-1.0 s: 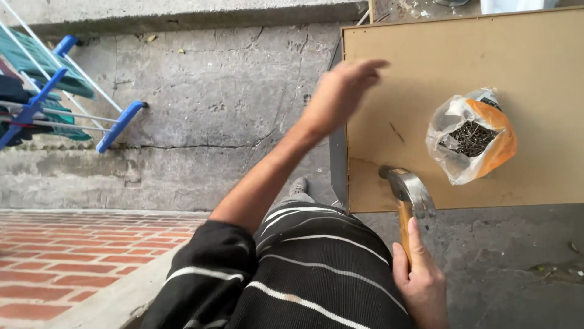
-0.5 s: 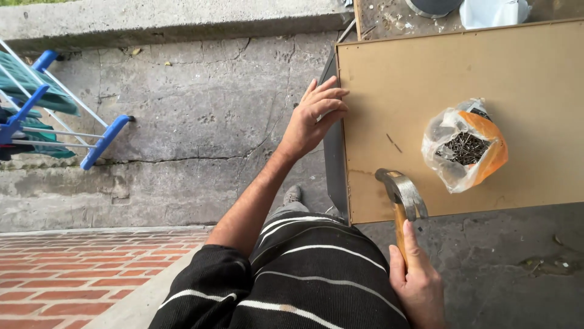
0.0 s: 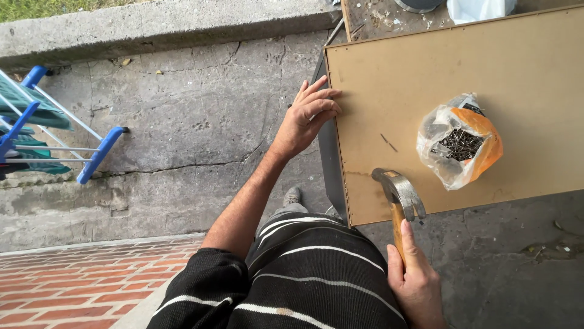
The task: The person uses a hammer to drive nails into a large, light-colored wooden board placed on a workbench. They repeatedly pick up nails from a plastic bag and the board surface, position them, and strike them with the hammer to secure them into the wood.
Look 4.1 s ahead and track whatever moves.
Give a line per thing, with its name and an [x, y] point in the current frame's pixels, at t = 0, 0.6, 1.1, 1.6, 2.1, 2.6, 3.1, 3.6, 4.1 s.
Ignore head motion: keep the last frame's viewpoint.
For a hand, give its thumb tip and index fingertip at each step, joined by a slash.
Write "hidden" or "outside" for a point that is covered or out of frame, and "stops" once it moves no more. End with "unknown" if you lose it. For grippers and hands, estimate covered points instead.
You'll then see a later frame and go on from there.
claw hammer with wooden handle: [399, 205] [372, 143] [363, 140] [375, 137] [388, 165] [352, 143] [360, 148] [348, 199] [356, 205]
left hand: [334, 114]/[335, 113] [335, 119]/[338, 113] [334, 118]/[337, 111] [341, 137]/[311, 90] [339, 138]/[317, 95] [339, 141]/[318, 96] [340, 140]/[319, 97] [368, 154]/[383, 143] [386, 128]/[390, 124]
right hand: [390, 247]/[407, 221] [367, 190]/[384, 158] [361, 189]/[373, 156] [367, 187]/[379, 154] [366, 202]/[386, 176] [351, 191]/[361, 160] [357, 196]/[369, 162] [339, 238]/[349, 209] [354, 244]/[365, 215]

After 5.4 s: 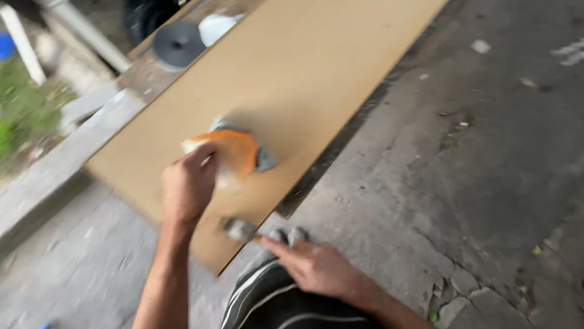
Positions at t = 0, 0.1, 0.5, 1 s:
claw hammer with wooden handle: [251, 236] [269, 220] [313, 221] [341, 217]
small bunch of nails: [210, 157] [238, 145] [258, 127] [305, 75]
left hand: [215, 154]/[216, 148] [236, 145]/[238, 138] [250, 129]/[249, 123] [305, 71]/[307, 72]
right hand: [282, 267]/[263, 238] [293, 255]/[279, 225] [328, 254]/[321, 227] [359, 253]/[355, 218]

